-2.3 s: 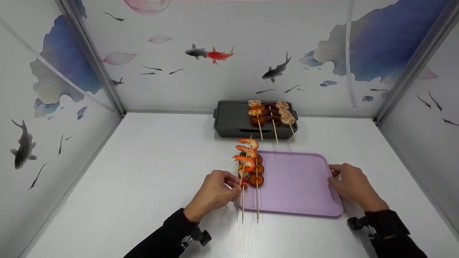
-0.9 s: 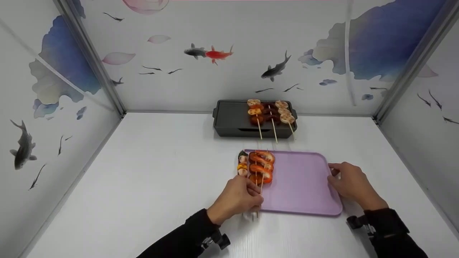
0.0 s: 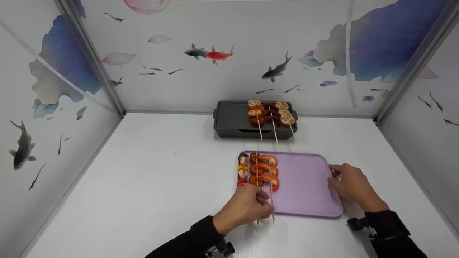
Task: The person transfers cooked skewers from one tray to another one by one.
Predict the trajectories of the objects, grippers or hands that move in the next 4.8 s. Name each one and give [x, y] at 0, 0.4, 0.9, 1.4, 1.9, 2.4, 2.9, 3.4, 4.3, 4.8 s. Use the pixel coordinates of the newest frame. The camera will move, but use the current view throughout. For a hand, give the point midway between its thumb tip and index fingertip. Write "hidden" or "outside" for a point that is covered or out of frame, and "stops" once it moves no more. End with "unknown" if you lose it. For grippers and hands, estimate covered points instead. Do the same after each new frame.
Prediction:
left hand: [274, 205] [257, 189] [239, 179] [241, 186] [239, 187] stops
right hand: [331, 173] [331, 173] [331, 173] [331, 172] [330, 172] [327, 172] [326, 171] [318, 159] [303, 129] [293, 126]

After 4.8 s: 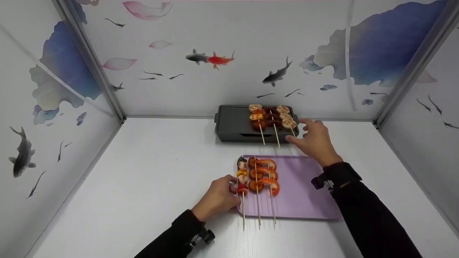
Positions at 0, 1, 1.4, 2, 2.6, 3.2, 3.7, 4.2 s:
lotus root slice skewer: [288, 122] [287, 121] [288, 122] [290, 123] [290, 126] [290, 127] [292, 126] [293, 130]
right hand: [294, 130] [294, 132] [297, 133] [298, 138] [297, 142] [296, 145] [298, 144] [299, 150]

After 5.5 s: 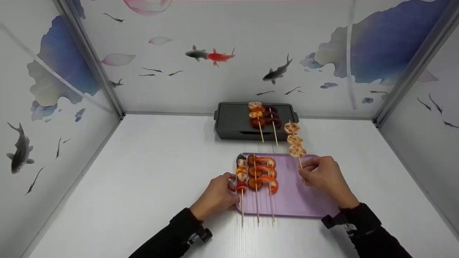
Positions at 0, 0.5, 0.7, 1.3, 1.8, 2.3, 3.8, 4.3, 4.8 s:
lotus root slice skewer: [296, 147] [298, 152] [297, 154] [297, 160] [294, 168] [289, 175] [284, 183] stops
right hand: [303, 171] [305, 177] [305, 180] [306, 187] [304, 194] [299, 201] [291, 209] stops

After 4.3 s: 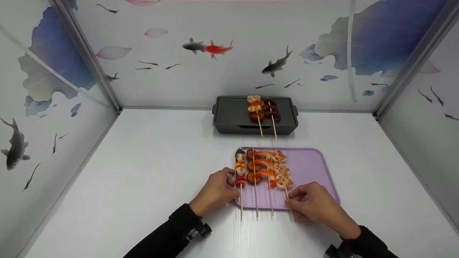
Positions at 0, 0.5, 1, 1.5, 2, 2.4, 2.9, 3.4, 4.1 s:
right hand: [290, 202] [290, 200] [292, 194] [295, 179] [295, 163] [293, 152] [289, 141] [284, 133] [279, 129]

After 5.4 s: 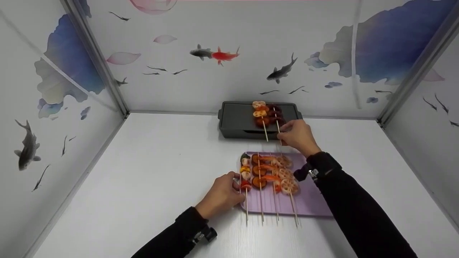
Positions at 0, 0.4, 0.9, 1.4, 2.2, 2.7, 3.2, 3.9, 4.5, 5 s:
dark octopus tentacle skewer: [277, 120] [278, 120] [279, 122] [281, 123] [282, 125] [285, 131] [287, 137] [295, 147] [298, 156] [302, 162]
right hand: [282, 134] [284, 137] [285, 140] [286, 140] [288, 144] [290, 153] [293, 161] [301, 173] [305, 183] [310, 189]

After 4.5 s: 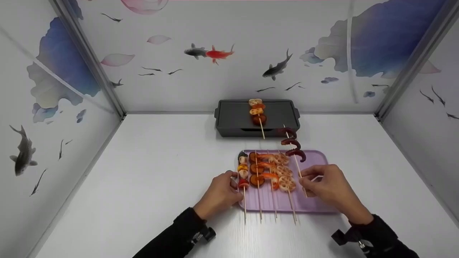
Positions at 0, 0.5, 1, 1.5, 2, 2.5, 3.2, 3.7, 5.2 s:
dark octopus tentacle skewer: [295, 153] [299, 158] [301, 166] [301, 172] [300, 174] stops
right hand: [303, 179] [307, 185] [311, 192] [309, 198] [309, 200] [310, 203] [307, 202] [307, 203] [312, 189]

